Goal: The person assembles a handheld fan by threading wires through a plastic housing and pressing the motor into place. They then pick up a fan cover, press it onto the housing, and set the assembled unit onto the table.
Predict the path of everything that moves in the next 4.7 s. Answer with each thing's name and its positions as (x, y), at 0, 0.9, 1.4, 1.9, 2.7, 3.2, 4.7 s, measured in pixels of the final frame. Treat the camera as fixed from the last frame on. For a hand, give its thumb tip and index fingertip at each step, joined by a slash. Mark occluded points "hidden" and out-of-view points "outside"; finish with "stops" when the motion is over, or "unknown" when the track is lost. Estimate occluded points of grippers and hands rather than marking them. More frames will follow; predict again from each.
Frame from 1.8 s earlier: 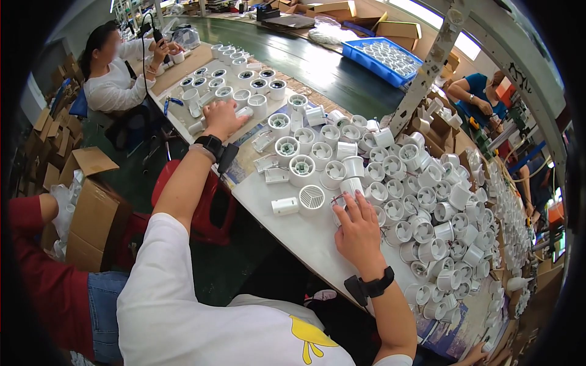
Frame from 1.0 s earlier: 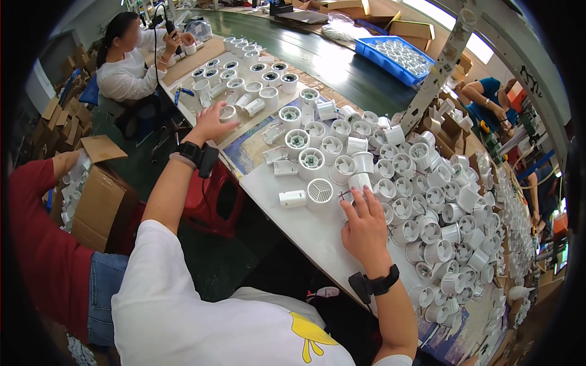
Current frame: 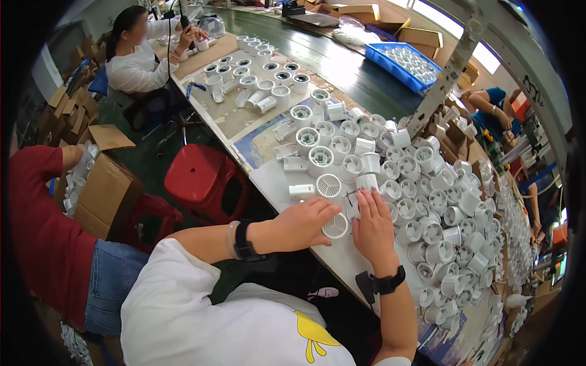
white fan housing with grille and handle: (266, 89) (263, 89) (327, 148) (382, 267) (393, 252) stops
white fan housing with grille and handle: (280, 95) (278, 96) (327, 184) (375, 292) (387, 279) (387, 279) (390, 284)
white fan with green circuit board: (320, 159) (320, 159) (320, 159) (320, 159) (320, 159) (301, 139) (270, 97)
left hand: (330, 238)/(339, 211) (273, 108)/(262, 99) (300, 204)/(307, 166) (347, 299)/(364, 281) (320, 170)/(326, 143) (305, 148)/(306, 127) (276, 106)/(276, 91)
right hand: (359, 220)/(361, 193) (357, 226)/(356, 200) (356, 213)/(356, 189) (413, 266)/(422, 248) (376, 286)/(394, 264) stops

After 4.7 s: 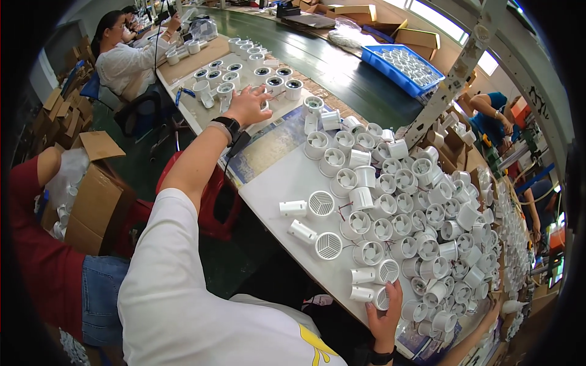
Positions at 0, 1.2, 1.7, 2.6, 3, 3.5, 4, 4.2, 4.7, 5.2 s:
white fan housing with grille and handle: (385, 298) (382, 296) (385, 298) (384, 317) (374, 295) (384, 276) (391, 290) (384, 292) (388, 286) (391, 266)
white fan motor with wires: hidden hidden hidden (439, 274) (439, 274) (457, 271) (429, 287) (423, 292) (406, 308) (406, 308)
white fan with green circuit board: (262, 105) (241, 96) (241, 96) hidden hidden hidden hidden hidden hidden hidden
white fan with green circuit board: (314, 105) (311, 99) (273, 111) (268, 103) stops
left hand: (268, 114)/(270, 97) (312, 116)/(323, 96) (271, 112)/(281, 106) (364, 313)/(393, 281) (364, 314)/(392, 278) (380, 290)/(398, 273) (375, 307)/(401, 277) (366, 316)/(393, 283) (367, 306)/(394, 277) (384, 274)/(394, 263)
right hand: (368, 304)/(388, 284) (368, 303)/(388, 283) (371, 304)/(390, 284) (367, 325)/(404, 300) (407, 296)/(437, 278) (458, 274)/(462, 260) (421, 296)/(446, 278) (416, 302)/(439, 276) (393, 306)/(400, 286) (406, 294)/(409, 290)

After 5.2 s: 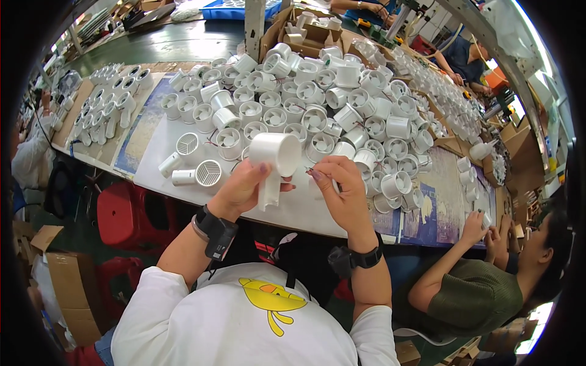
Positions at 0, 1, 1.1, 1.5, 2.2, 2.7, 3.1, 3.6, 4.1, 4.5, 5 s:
white fan housing with grille and handle: (275, 155) (292, 151) (292, 151) (297, 155) (313, 172) (317, 165) (309, 167) (301, 172) (304, 163) stops
white fan motor with wires: (322, 186) (310, 190) (307, 190) (303, 191) (314, 206) (319, 204) (315, 205) (307, 208) (314, 199) (312, 201) (316, 204)
left hand: (264, 163)/(284, 152) (274, 165)/(297, 153) (274, 166)/(296, 151) (279, 169)/(299, 156) (302, 187)/(311, 172) (300, 189)/(310, 173) (294, 188)/(305, 170) (289, 192)/(298, 174) (293, 185)/(301, 161) stops
right hand: (316, 174)/(316, 168) (312, 172)/(311, 165) (311, 173)/(311, 166) (310, 177)/(309, 173) (319, 192)/(315, 188) (319, 188)/(318, 183) (311, 188)/(312, 184) (306, 192)/(306, 184) (318, 179)/(318, 174) (311, 180)/(312, 175) (311, 188)/(311, 179)

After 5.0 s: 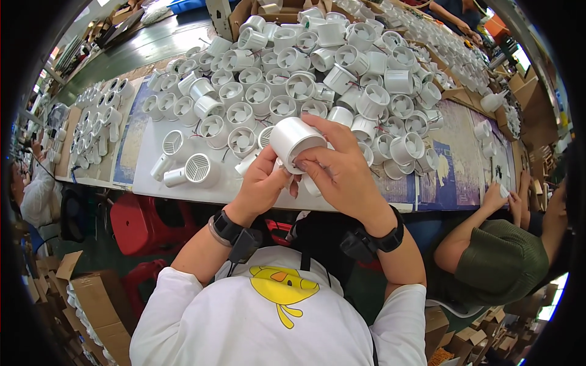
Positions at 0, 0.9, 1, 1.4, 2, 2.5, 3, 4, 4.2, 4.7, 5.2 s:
white fan housing with grille and handle: (298, 144) (302, 143) (301, 143) (300, 146) (291, 143) (294, 133) (305, 150) (316, 161) (312, 160) (306, 159) (306, 162)
white fan motor with wires: (312, 186) (320, 188) (320, 188) (312, 188) (304, 189) (315, 173) (327, 161) (328, 156) (324, 155) stops
left hand: (287, 169)/(292, 140) (288, 168)/(302, 149) (287, 171)/(299, 148) (286, 173)/(295, 144) (282, 164)/(298, 147) (279, 156)/(291, 138) (298, 166)/(311, 159) (309, 179)/(301, 162) (302, 177)/(296, 164) (294, 176)/(290, 165) (293, 177)/(290, 167)
right hand: (306, 166)/(304, 157) (314, 173)/(303, 166) (313, 174)/(303, 167) (311, 174)/(308, 165) (303, 165)/(301, 161) (329, 167)/(329, 138) (331, 174)/(313, 134) (327, 179)/(316, 128) (321, 180)/(314, 128) (314, 179)/(307, 126) (321, 171)/(305, 133)

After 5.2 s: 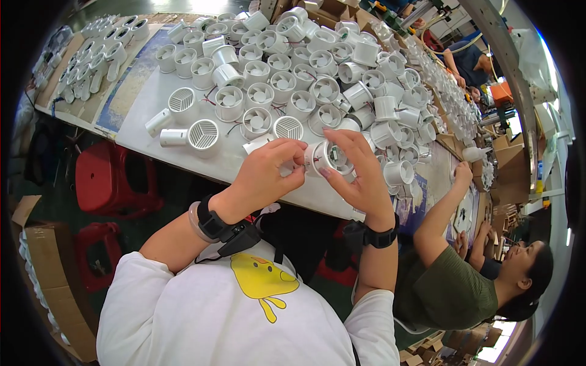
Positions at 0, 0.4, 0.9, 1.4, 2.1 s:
white fan housing with grille and handle: (317, 159) (320, 158) (317, 168) (307, 164) (299, 143)
white fan motor with wires: (334, 157) (332, 155) (331, 162) (315, 152) (307, 134)
left hand: (298, 171)/(298, 161) (292, 173)/(296, 164) (313, 151)/(322, 141) (307, 149)/(313, 129) (300, 144)/(303, 114)
right hand: (328, 172)/(328, 133) (324, 178)/(321, 139) (326, 195)/(313, 144) unknown

